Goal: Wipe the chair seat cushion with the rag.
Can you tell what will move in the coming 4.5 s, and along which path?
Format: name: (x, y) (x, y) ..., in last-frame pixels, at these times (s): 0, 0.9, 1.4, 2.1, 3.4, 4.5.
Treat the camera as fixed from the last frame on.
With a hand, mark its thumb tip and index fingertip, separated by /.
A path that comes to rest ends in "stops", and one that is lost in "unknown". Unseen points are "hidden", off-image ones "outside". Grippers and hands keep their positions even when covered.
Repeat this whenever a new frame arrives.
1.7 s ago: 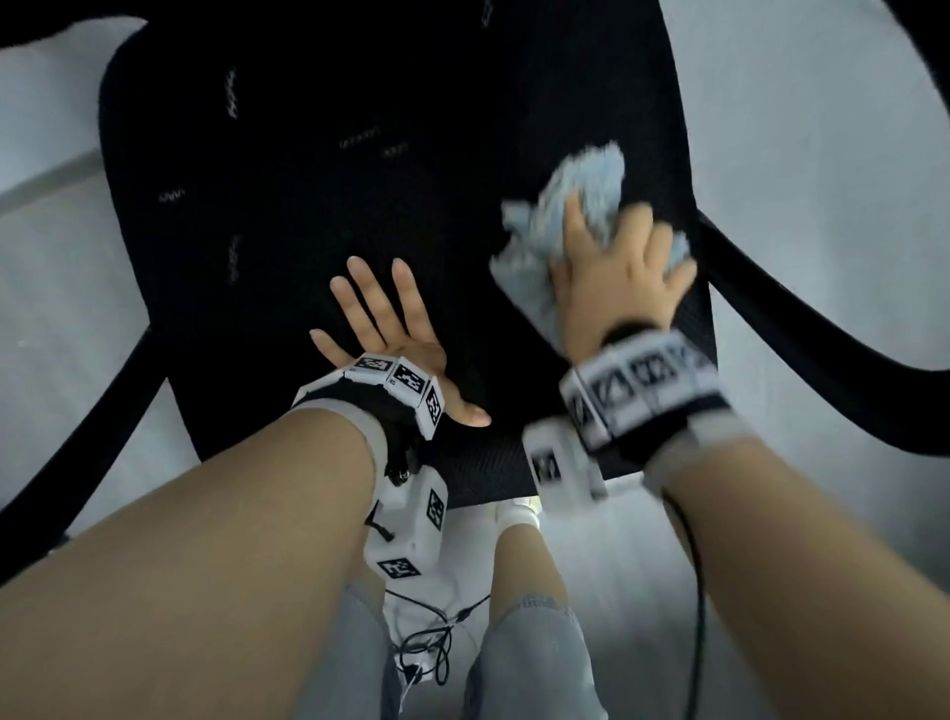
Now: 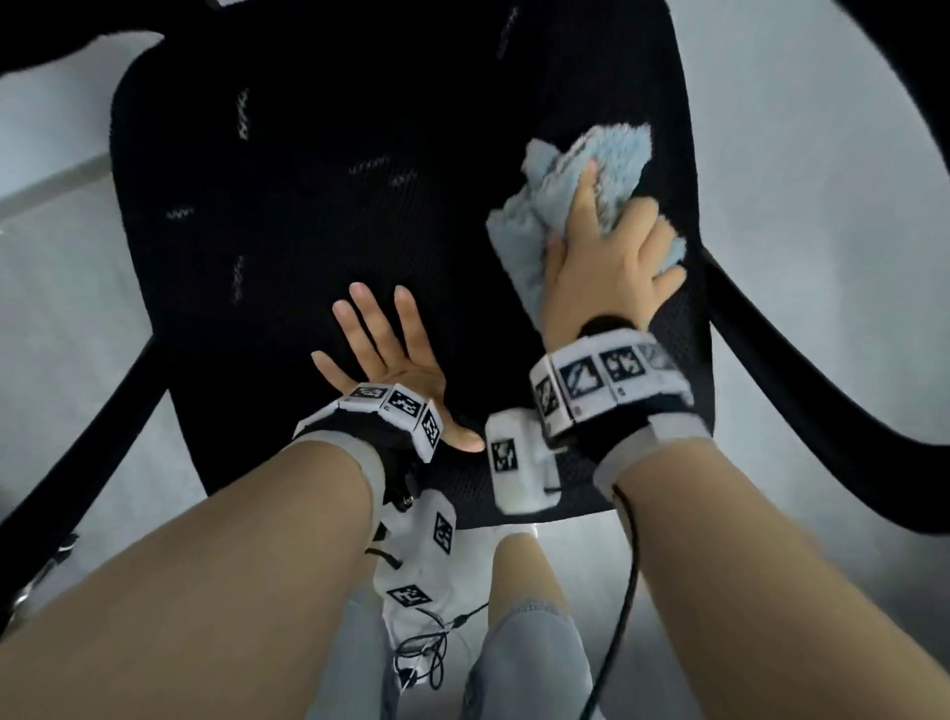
light blue rag: (567, 215) (538, 359) (522, 463) (259, 385) (242, 265) (264, 279)
left hand: (515, 356)/(392, 281) (471, 348)/(391, 268) (461, 509)/(375, 368) (298, 396)/(166, 357) (338, 423)/(176, 353) (334, 426)/(169, 346)
right hand: (558, 239)/(588, 193) (524, 387)/(526, 337) (512, 476)/(524, 418) (269, 401)/(240, 355) (261, 278)/(229, 228) (271, 291)/(243, 241)

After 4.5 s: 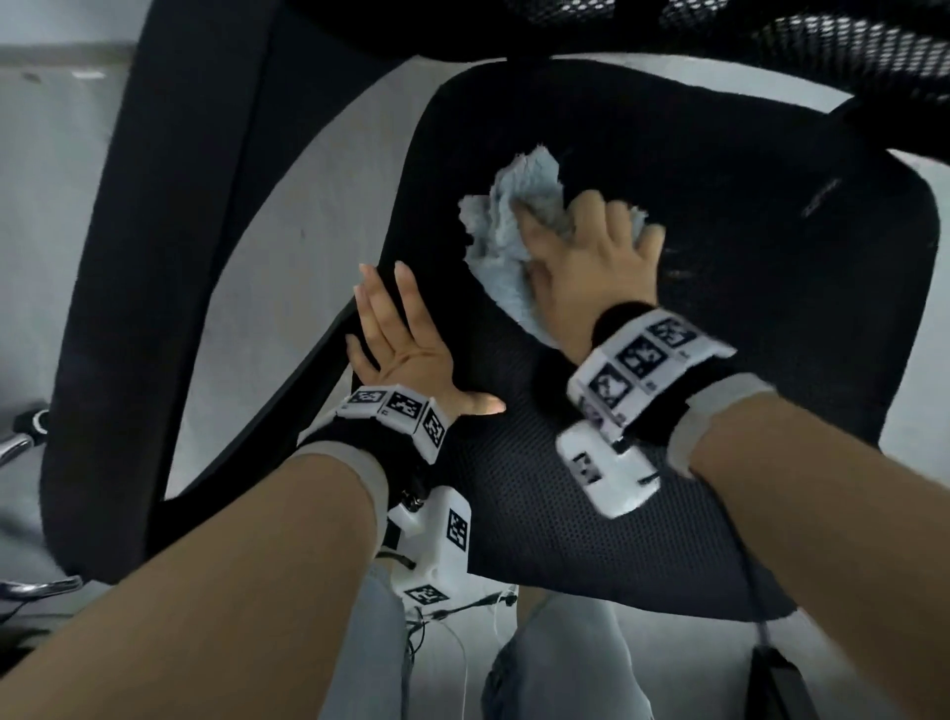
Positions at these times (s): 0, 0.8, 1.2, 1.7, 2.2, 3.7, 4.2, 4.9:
light blue rag: (527, 238) (499, 247) (518, 187) (584, 262) (605, 316) (634, 159) (650, 223) (770, 235)
left hand: (516, 399)/(397, 269) (508, 400)/(388, 269) (501, 378)/(387, 275) (569, 400)/(534, 235) (600, 395)/(526, 245) (571, 285)/(516, 245) (603, 325)/(530, 231) (599, 323)/(495, 172)
right hand: (535, 252)/(520, 194) (511, 281)/(499, 212) (518, 218)/(519, 161) (593, 300)/(590, 218) (607, 343)/(599, 274) (656, 182)/(642, 128) (661, 244)/(651, 182) (772, 241)/(790, 187)

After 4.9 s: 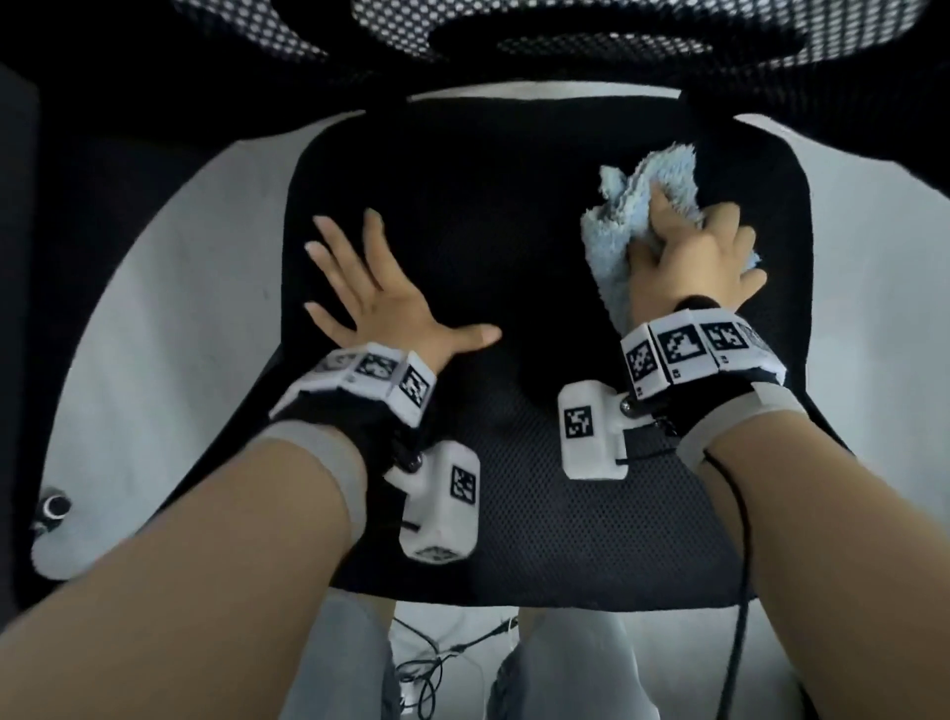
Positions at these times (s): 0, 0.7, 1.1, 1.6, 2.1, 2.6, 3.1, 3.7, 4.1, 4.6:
light blue rag: (646, 226) (720, 201) (665, 199) (704, 185) (614, 232) (572, 247) (606, 242) (666, 222) (666, 257) (644, 243)
left hand: (497, 337)/(370, 215) (449, 313)/(346, 180) (529, 349)/(445, 203) (535, 346)/(451, 199) (534, 346)/(451, 204) (532, 347)/(448, 204) (534, 343)/(449, 203) (535, 345)/(457, 202) (483, 334)/(409, 200) (411, 353)/(363, 230)
right hand: (647, 231)/(654, 177) (714, 206)/(738, 193) (667, 213)/(686, 168) (700, 202)/(718, 174) (626, 248)/(638, 215) (590, 260)/(584, 209) (631, 247)/(629, 210) (663, 244)/(681, 225) (672, 267)/(678, 232) (638, 260)/(658, 250)

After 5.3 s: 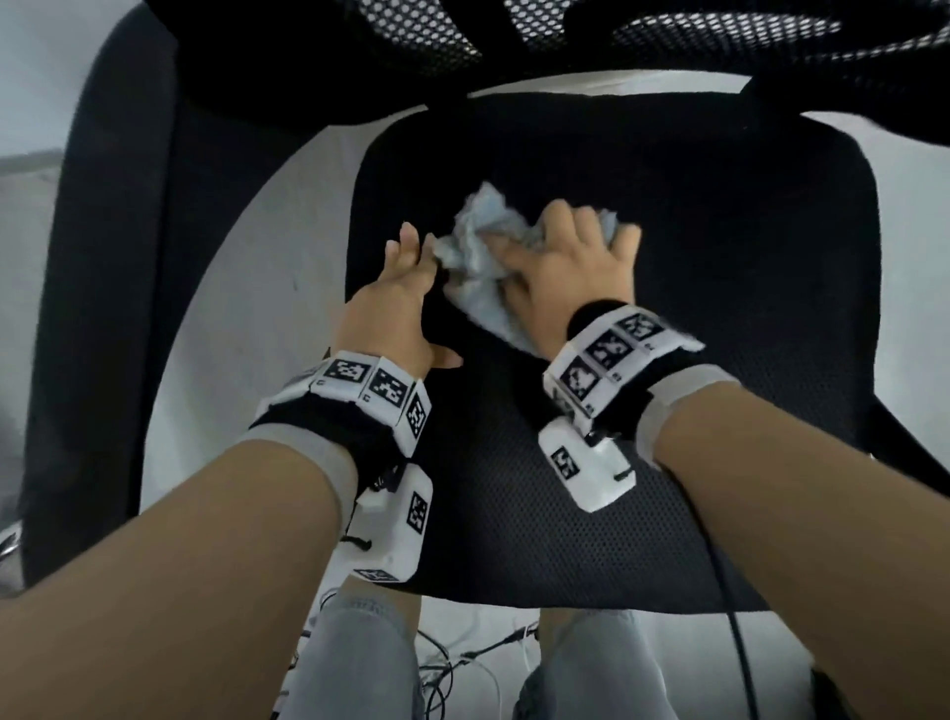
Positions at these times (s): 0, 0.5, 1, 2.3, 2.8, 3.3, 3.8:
light blue rag: (493, 264) (564, 166) (711, 171) (497, 230) (492, 293) (630, 337) (574, 271)
left hand: (451, 358)/(434, 232) (454, 354)/(431, 228) (457, 346)/(442, 216) (448, 370)/(391, 249) (448, 370)/(392, 246) (550, 403)/(465, 253) (472, 341)/(454, 260)
right hand: (512, 262)/(497, 220) (573, 180)/(575, 144) (716, 184)/(739, 168) (509, 245)/(504, 183) (509, 336)/(500, 259) (635, 351)/(641, 288) (596, 302)/(586, 241)

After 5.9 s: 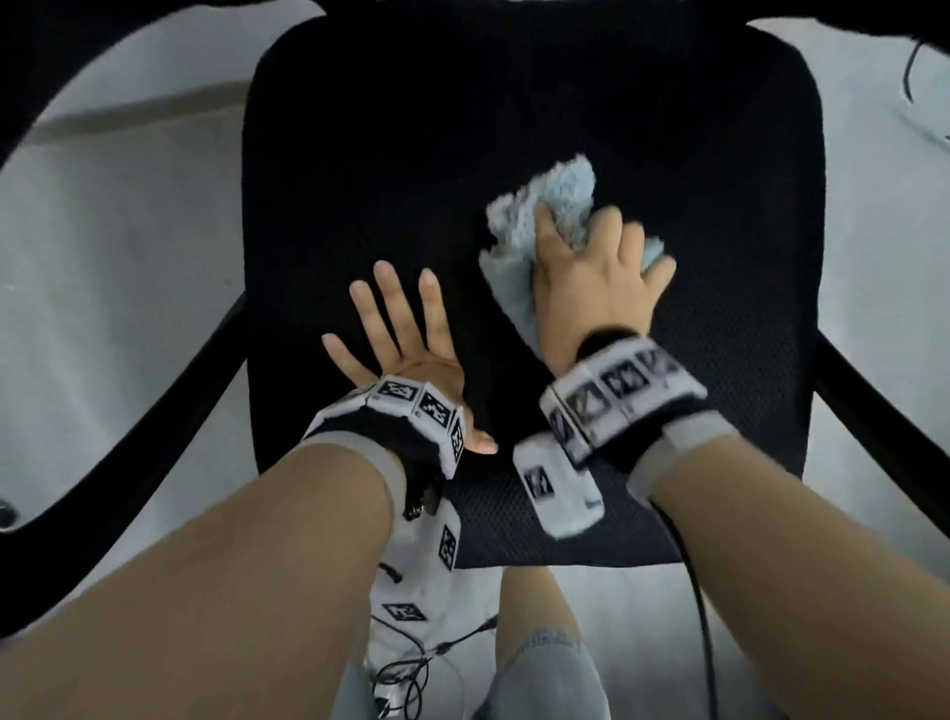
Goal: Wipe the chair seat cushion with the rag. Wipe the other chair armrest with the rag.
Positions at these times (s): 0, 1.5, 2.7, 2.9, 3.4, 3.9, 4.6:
light blue rag: (542, 240) (485, 230) (526, 370) (652, 344) (363, 435) (529, 443) outside
left hand: (508, 378)/(416, 262) (477, 331)/(398, 249) (506, 429)/(412, 259) (492, 440)/(420, 264) (306, 516)/(268, 408) (302, 532)/(309, 448) outside/(23, 575)
right hand: (558, 254)/(547, 203) (501, 260)/(488, 200) (537, 396)/(525, 341) (649, 356)/(653, 299) (373, 465)/(358, 392) (525, 439)/(532, 384) outside

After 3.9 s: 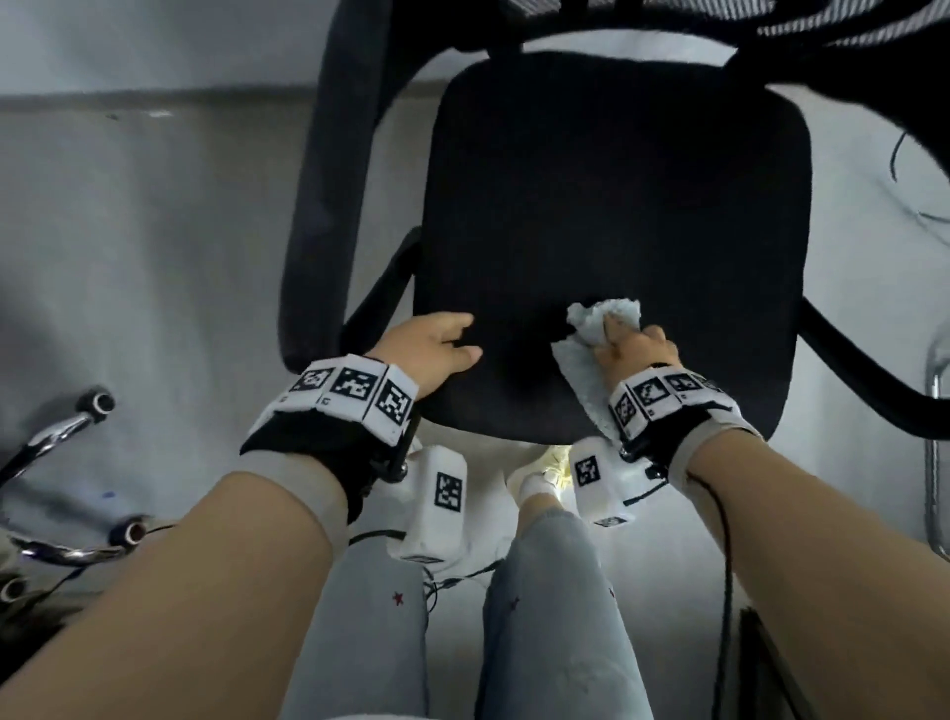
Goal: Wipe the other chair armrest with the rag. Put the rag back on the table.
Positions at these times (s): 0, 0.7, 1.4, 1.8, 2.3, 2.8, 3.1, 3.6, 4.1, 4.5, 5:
light blue rag: (597, 349) (374, 31) (301, 301) (657, 290) outside outside outside outside outside outside outside
left hand: (478, 350)/(472, 313) (266, 319)/(314, 347) (221, 317)/(301, 335) (462, 339)/(495, 346) outside outside outside outside outside (937, 331)/(949, 430) (937, 306)/outside
right hand: (598, 341)/(603, 312) outside (305, 326)/(273, 271) (676, 270)/(675, 200) outside outside outside outside outside outside outside

